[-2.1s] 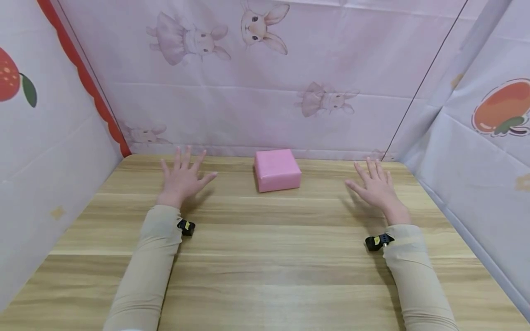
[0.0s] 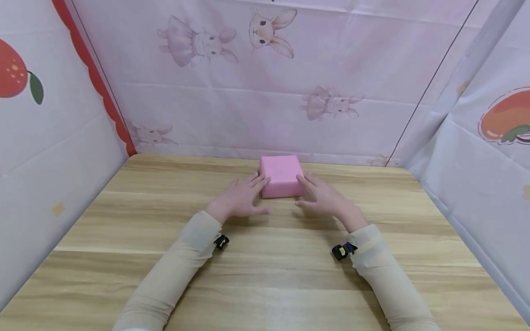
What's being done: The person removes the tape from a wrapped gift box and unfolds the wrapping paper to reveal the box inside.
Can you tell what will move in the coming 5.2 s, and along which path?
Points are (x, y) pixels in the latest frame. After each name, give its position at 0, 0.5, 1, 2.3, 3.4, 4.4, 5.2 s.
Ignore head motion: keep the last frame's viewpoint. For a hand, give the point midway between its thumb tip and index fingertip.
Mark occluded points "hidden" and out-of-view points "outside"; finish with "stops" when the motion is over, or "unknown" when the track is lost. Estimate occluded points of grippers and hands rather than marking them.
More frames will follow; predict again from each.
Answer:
pink wrapped gift box: (282, 177) (283, 182) (283, 190) (284, 194) (284, 195) (287, 184) (288, 178)
right hand: (293, 188) (296, 197) (296, 208) (307, 172) (299, 186) (305, 173) (307, 174)

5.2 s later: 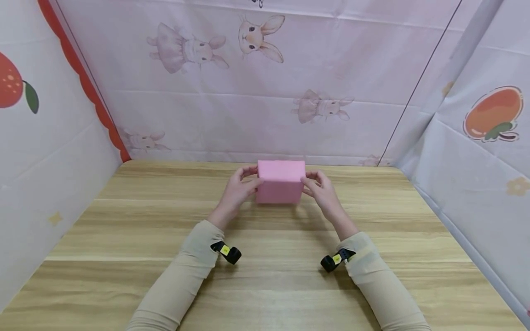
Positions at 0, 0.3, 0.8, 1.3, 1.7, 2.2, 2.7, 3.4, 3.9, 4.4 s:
pink wrapped gift box: (281, 181) (281, 180) (281, 183) (279, 186) (275, 188) (274, 191) stops
left hand: (257, 173) (257, 173) (257, 179) (256, 182) (256, 189) (256, 197) (256, 201) (257, 199) (256, 192) (252, 191)
right hand: (299, 176) (300, 177) (296, 177) (294, 183) (292, 189) (290, 198) (290, 203) (292, 201) (290, 176) (285, 178)

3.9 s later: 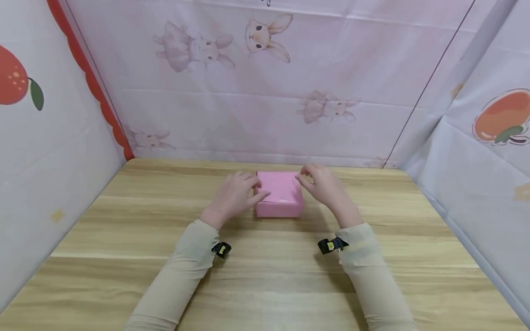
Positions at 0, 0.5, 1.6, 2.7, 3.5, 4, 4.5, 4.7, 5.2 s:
right hand: (295, 177) (290, 179) (296, 180) (293, 180) (301, 176) (305, 177) (308, 177) (310, 177) (317, 180)

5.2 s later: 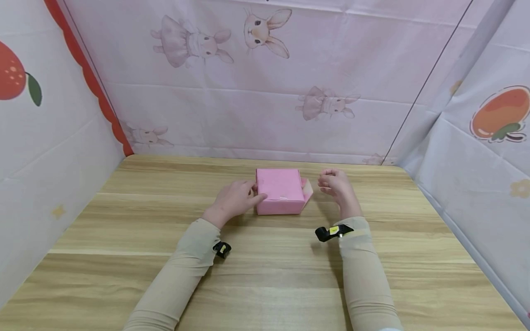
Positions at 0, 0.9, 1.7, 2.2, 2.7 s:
right hand: (315, 177) (316, 174) (309, 169) (294, 171) (284, 178)

